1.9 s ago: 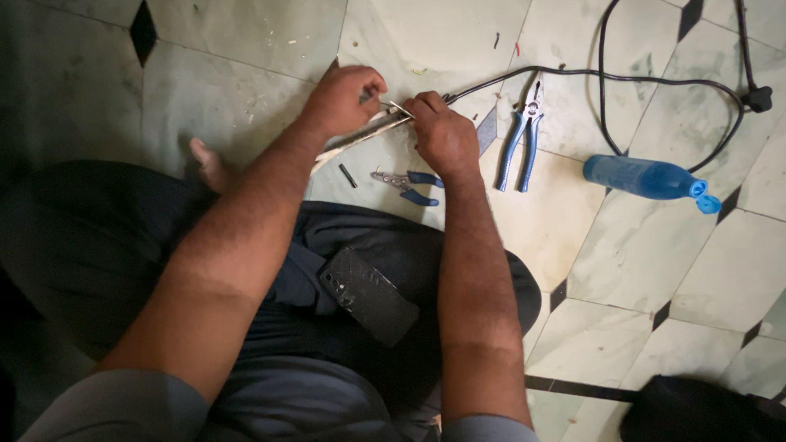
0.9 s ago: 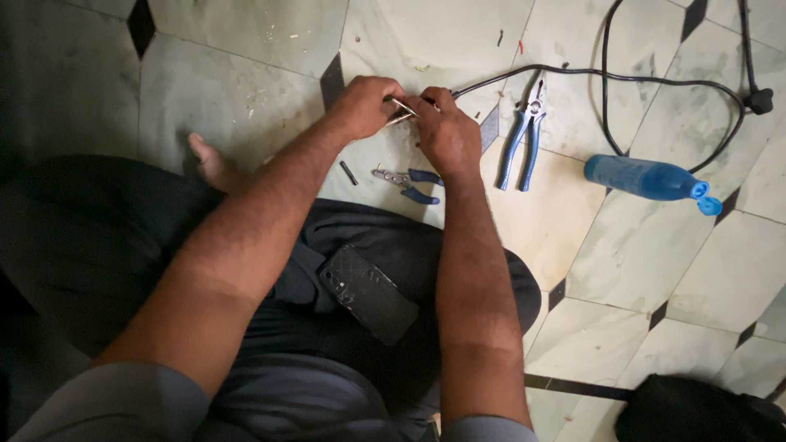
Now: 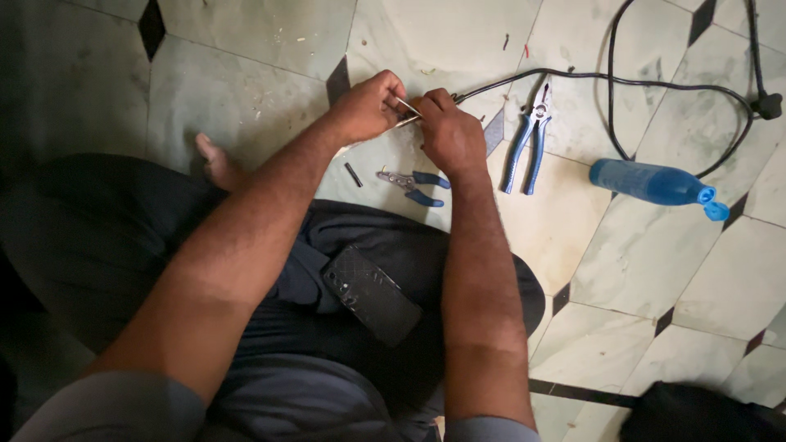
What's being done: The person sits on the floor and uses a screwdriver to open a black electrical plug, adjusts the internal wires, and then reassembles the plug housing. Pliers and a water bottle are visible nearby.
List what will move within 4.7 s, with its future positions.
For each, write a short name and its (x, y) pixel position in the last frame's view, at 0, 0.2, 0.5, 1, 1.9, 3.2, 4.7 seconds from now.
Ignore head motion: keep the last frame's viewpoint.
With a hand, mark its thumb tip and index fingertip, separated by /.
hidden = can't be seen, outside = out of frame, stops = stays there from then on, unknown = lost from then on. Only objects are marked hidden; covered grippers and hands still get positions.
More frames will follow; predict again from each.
left hand: (392, 117)/(399, 98) (392, 116)/(400, 93) (390, 118)/(398, 93) (388, 113)/(393, 90) (367, 48)/(369, 47) (402, 104)/(408, 97) (403, 105)/(409, 98)

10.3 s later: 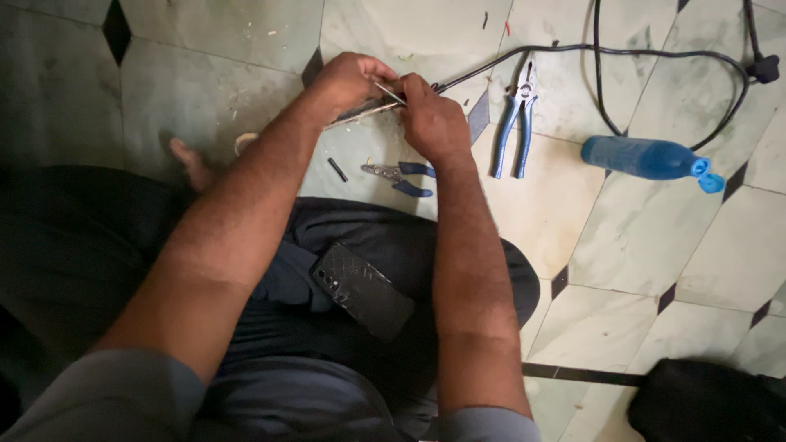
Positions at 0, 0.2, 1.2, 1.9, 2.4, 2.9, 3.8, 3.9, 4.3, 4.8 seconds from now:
left hand: (381, 92)/(393, 81) (382, 98)/(392, 88) (382, 99)/(392, 88) (374, 98)/(387, 73) (371, 96)/(376, 65) (378, 107)/(387, 86) (377, 97)/(393, 86) (377, 99)/(392, 89) (376, 102)/(388, 95) (378, 102)/(396, 80)

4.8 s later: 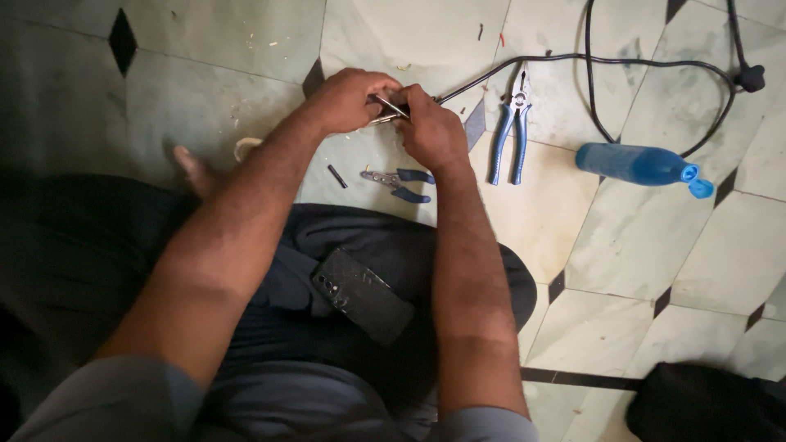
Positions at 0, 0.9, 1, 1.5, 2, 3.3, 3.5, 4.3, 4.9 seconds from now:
left hand: (379, 110)/(396, 89) (379, 108)/(393, 95) (379, 108)/(393, 98) (376, 110)/(391, 103) (383, 112)/(389, 105) (361, 81)/(361, 62) (362, 85)/(362, 80) (380, 106)/(390, 99) (377, 104)/(383, 101)

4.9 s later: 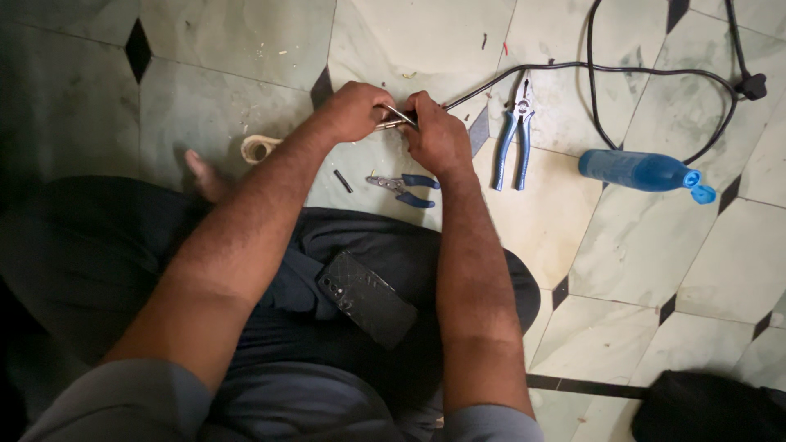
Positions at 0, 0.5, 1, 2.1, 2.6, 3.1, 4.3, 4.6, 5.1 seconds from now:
left hand: (384, 112)/(390, 109) (386, 125)/(387, 112) (389, 134)/(387, 112) (378, 124)/(383, 112) (379, 131)/(390, 117) (374, 119)/(391, 112) (384, 122)/(388, 114) (392, 135)/(390, 114) (388, 137)/(389, 113)

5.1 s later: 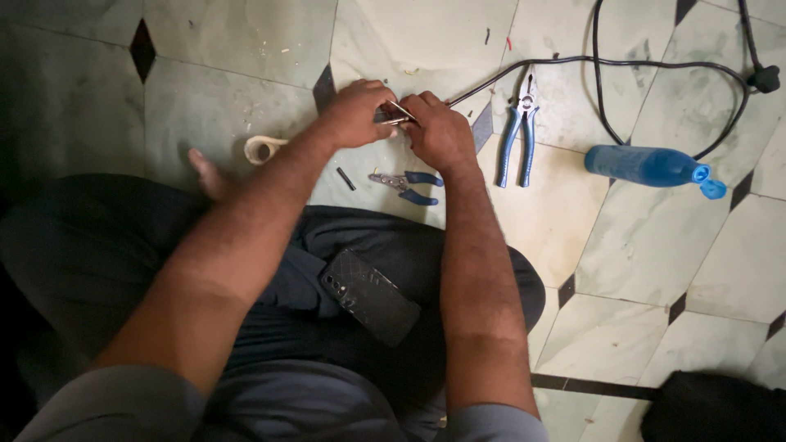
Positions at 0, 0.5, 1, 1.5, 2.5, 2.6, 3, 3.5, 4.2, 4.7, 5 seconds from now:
thin screwdriver with green handle: (416, 120) (416, 116) (415, 113) (423, 94) (422, 93) (420, 101) stops
left hand: (390, 133)/(390, 109) (396, 130)/(392, 110) (397, 126)/(393, 107) (394, 125)/(390, 110) (391, 137)/(386, 126) (390, 136)/(386, 125) (391, 138)/(386, 124) (392, 140)/(388, 121) stops
right hand: (404, 127)/(404, 109) (403, 122)/(408, 107) (406, 120)/(404, 102) (411, 100)/(404, 82) (412, 100)/(411, 96) (408, 106)/(409, 104) (402, 113)/(403, 109) (400, 108)/(409, 114) (403, 116)/(408, 115) (405, 115)/(415, 116) (405, 117)/(405, 112)

